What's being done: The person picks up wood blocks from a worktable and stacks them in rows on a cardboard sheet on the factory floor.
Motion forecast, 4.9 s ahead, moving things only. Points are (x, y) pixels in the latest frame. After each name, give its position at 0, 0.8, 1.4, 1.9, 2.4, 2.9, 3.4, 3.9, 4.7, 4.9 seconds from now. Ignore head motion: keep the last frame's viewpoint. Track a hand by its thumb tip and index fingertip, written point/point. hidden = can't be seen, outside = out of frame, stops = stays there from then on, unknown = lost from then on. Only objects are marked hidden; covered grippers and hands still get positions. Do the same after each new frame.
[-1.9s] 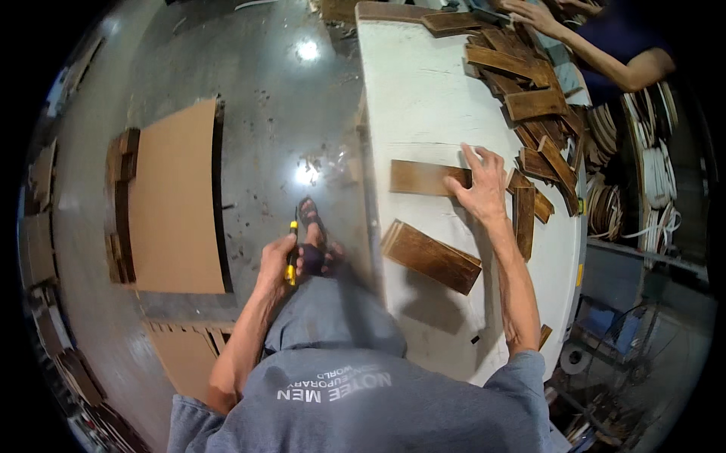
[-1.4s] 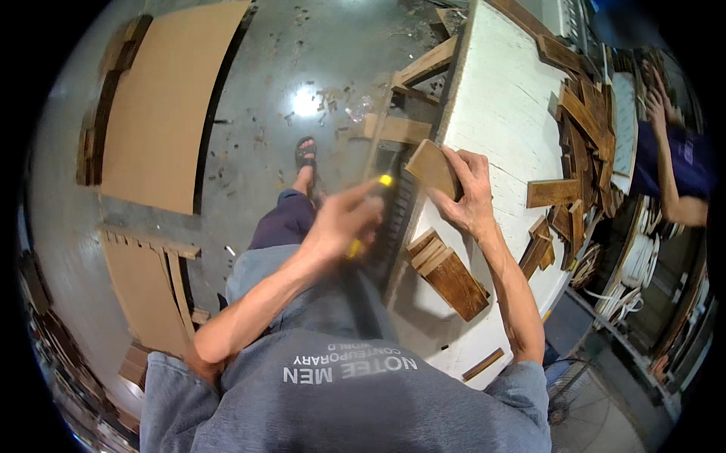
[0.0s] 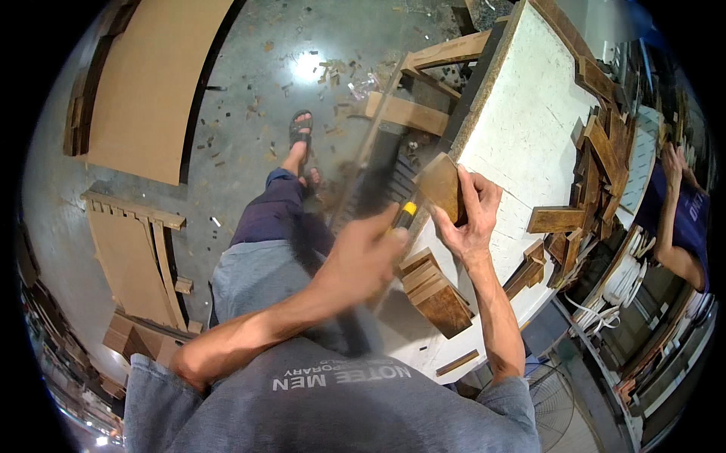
yellow and black utility knife: (397, 232) (329, 221) (313, 233) (305, 217) (310, 218) (314, 210) (349, 198) (483, 202) (464, 210) (464, 210)
brown wood block: (444, 188) (479, 240) (438, 300) (438, 300) (438, 300) (438, 300) (438, 300) hidden hidden hidden
brown wood block: (557, 219) (557, 219) (561, 223) (555, 189) (520, 181) (535, 188) (489, 293) (441, 298) hidden hidden
stack of brown wood blocks: (436, 293) (436, 293) (436, 293) (436, 293) (436, 293) (436, 293) (436, 293) (429, 282) (421, 282) (445, 320)
left hand: (405, 233)/(399, 213) (343, 206)/(351, 195) (326, 224)/(329, 199) (316, 205)/(320, 189) (321, 206)/(323, 184) (324, 199)/(325, 177) (359, 208)/(353, 174) (471, 210)/(479, 185) (411, 329)/(395, 267) (403, 368)/(415, 311)
right hand: (435, 208)/(462, 167) (466, 272)/(503, 230) (528, 257)/(543, 237) (599, 221)/(589, 190) (571, 202)/(540, 185) (533, 194)/(575, 193) (476, 324)/(521, 283) (432, 329)/(468, 284) (425, 327)/(420, 288) (422, 382)/(444, 330)

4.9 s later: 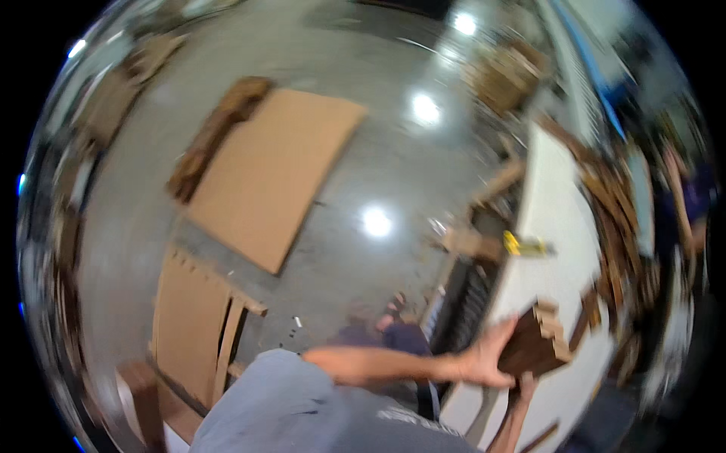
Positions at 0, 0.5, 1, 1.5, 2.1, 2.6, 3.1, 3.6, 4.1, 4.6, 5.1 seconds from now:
stack of brown wood blocks: (533, 343) (508, 357) (497, 363) (513, 348) (436, 238) (346, 159) (302, 105) (273, 79) (253, 103) (248, 115) (249, 116)
left hand: (508, 382)/(512, 314) (489, 371)/(535, 324) (489, 382)/(523, 326) (508, 392)/(529, 328) (456, 301)/(446, 239) (336, 153)/(336, 140) (296, 91)/(290, 91) (269, 67)/(255, 83) (244, 97)/(238, 105) (236, 112)/(238, 121) (237, 117)/(239, 123)
right hand: (530, 374)/(535, 341) (515, 378)/(523, 366) (506, 371)/(517, 361) (502, 360)/(516, 344) (446, 294)/(474, 211) (337, 142)/(342, 137) (300, 83)/(291, 100) (277, 62)/(268, 77) (252, 88)/(252, 99) (245, 107)/(249, 113) (246, 109)/(252, 113)

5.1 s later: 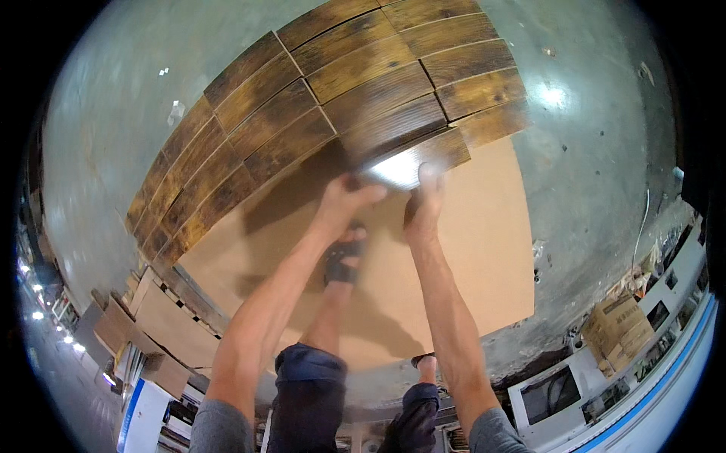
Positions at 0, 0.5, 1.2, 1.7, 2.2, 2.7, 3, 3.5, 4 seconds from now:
brown wood block: hidden hidden (455, 205) (315, 180) (306, 173) (321, 192) (321, 192) hidden hidden
left hand: (380, 192)/(373, 184) (381, 206)/(350, 154) (349, 217)/(338, 174) (309, 207)/(293, 175) (293, 190)/(286, 194) (298, 200)/(279, 194) (390, 191)/(382, 145) (303, 221)/(286, 192) (320, 309)/(315, 284)
right hand: (426, 170)/(427, 158) (421, 161)/(423, 152) (406, 211)/(422, 194) (315, 196)/(319, 196) (330, 179)/(333, 176) (340, 217)/(341, 215) (356, 254)/(354, 246) (359, 277)/(356, 268) (316, 186)/(319, 190)

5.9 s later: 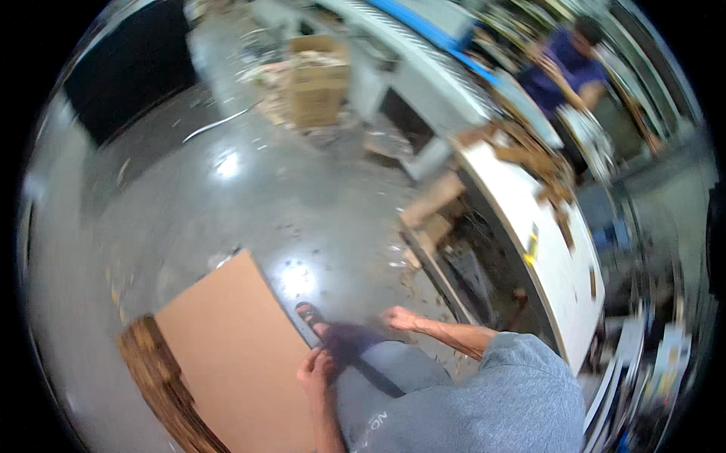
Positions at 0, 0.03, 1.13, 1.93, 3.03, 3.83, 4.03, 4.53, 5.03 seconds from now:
yellow and black utility knife: (532, 245) (532, 245) (530, 237) (540, 264) (515, 278) (534, 291) (535, 290) (511, 316) (539, 283)
brown wood block: (563, 224) (563, 224) (573, 228) (560, 263) (548, 253) (547, 259) (548, 258) (548, 257) (560, 253)
left hand: (319, 357)/(318, 351) (323, 359)/(322, 353) (519, 258)/(521, 236) (530, 249)/(530, 252) (507, 266)/(509, 271) (533, 284)/(526, 284) (534, 284)/(529, 289) (504, 302)/(501, 306) (537, 270)/(531, 269)
right hand: (384, 324)/(381, 320) (392, 326)/(387, 322) (557, 242)/(565, 231) (542, 275)/(528, 274) (529, 264)/(529, 243) (525, 269)/(527, 248) (526, 270)/(528, 248) (527, 267)/(528, 247) (553, 239)/(536, 237)

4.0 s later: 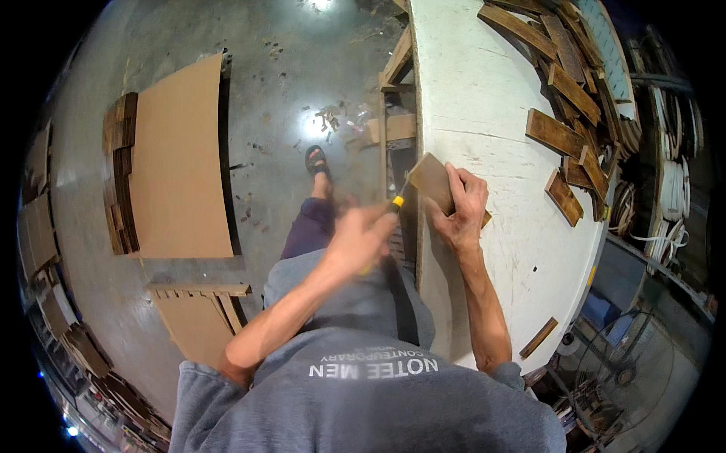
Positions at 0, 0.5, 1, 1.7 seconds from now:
yellow and black utility knife: (383, 226) (363, 248) (394, 220) (389, 229)
brown wood block: (440, 188) (437, 183) (472, 201) (456, 254)
left hand: (394, 218)/(395, 224) (375, 223)/(371, 227) (407, 194)/(415, 194) (411, 209)/(401, 212)
right hand: (430, 201)/(449, 165) (434, 198)/(450, 164) (503, 185)/(485, 166) (440, 239)/(445, 213)

